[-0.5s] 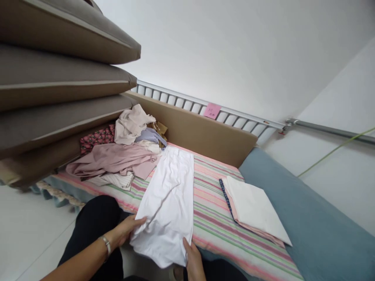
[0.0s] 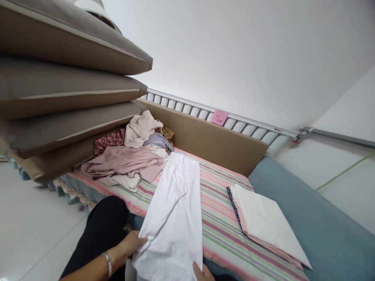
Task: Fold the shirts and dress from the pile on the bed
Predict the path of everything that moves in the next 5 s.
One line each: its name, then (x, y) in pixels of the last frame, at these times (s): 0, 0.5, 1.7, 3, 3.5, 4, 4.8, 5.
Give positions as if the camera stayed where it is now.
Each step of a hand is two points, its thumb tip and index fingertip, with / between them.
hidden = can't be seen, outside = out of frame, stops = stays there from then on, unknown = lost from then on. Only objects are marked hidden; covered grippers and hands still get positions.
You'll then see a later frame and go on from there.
white collared shirt: (173, 219) (179, 197) (181, 187) (181, 186) (180, 187) (185, 178) (178, 203) (178, 204)
left hand: (152, 240)/(150, 240) (158, 203)/(159, 199) (175, 150)/(173, 151) (187, 160)/(184, 157) (187, 159)/(186, 157) (191, 153)/(190, 155) (178, 186)/(179, 186) (180, 196)/(180, 190)

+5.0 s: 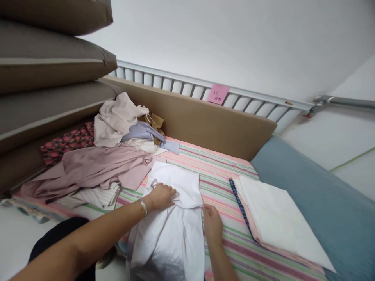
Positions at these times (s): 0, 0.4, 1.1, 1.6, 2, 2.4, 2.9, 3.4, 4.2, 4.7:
left hand: (172, 208)/(171, 199) (161, 176)/(161, 168) (147, 200)/(155, 195) (165, 203)/(165, 199) (169, 199)/(169, 199) (174, 205)/(172, 202) (172, 203)/(172, 203) (171, 203)/(171, 201) (174, 211)/(175, 212) (146, 185)/(145, 190)
right hand: (206, 208)/(203, 207) (182, 193)/(184, 185) (181, 212)/(178, 199) (174, 204)/(174, 198) (180, 197)/(179, 196) (181, 193)/(181, 192) (181, 193)/(180, 194) (180, 196)/(179, 197) (174, 202)/(171, 204) (204, 205)/(202, 210)

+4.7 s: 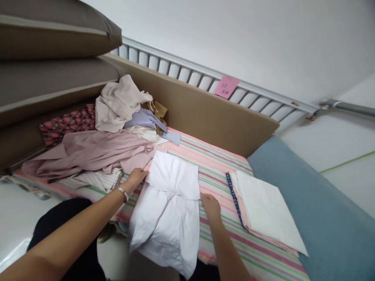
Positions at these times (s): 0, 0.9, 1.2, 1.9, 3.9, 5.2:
white collared shirt: (169, 209) (170, 204) (169, 209) (166, 222) (172, 196) (172, 198)
left hand: (148, 171)/(147, 176) (169, 192)/(172, 181) (153, 203)/(157, 194) (129, 270)/(129, 260) (153, 170)/(151, 169) (146, 181)/(145, 175)
right hand: (202, 193)/(200, 198) (173, 189)/(174, 178) (186, 207)/(186, 198) (178, 273)/(177, 263) (199, 184)/(198, 184) (201, 199)/(205, 191)

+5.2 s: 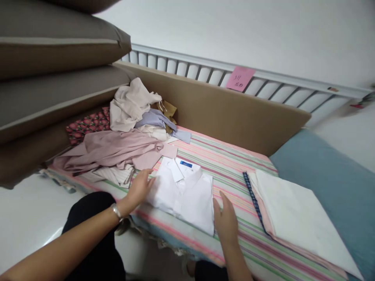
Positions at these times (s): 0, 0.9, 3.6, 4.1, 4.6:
left hand: (155, 177)/(154, 171) (163, 222)/(165, 197) (167, 167)/(164, 165) (164, 165)/(162, 166) (166, 166)/(160, 165)
right hand: (213, 197)/(217, 190) (190, 222)/(195, 207) (214, 183)/(212, 186) (202, 176)/(203, 176) (201, 179)/(206, 179)

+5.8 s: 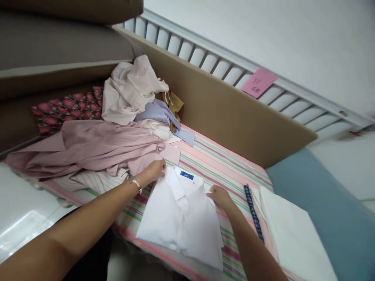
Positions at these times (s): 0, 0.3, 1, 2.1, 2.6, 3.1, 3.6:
white collared shirt: (183, 216) (182, 212) (182, 211) (183, 210) (260, 250) (338, 249) (298, 236)
left hand: (163, 173)/(165, 168) (163, 187)/(170, 181) (163, 195)/(165, 179) (163, 196)/(157, 195) (243, 196)/(239, 192) (317, 198)/(314, 197) (288, 195)/(286, 192)
right hand: (209, 194)/(211, 193) (199, 200)/(203, 191) (210, 202)/(213, 195) (212, 217)/(209, 211) outside/(296, 263) outside/(357, 280) (316, 263)/(309, 257)

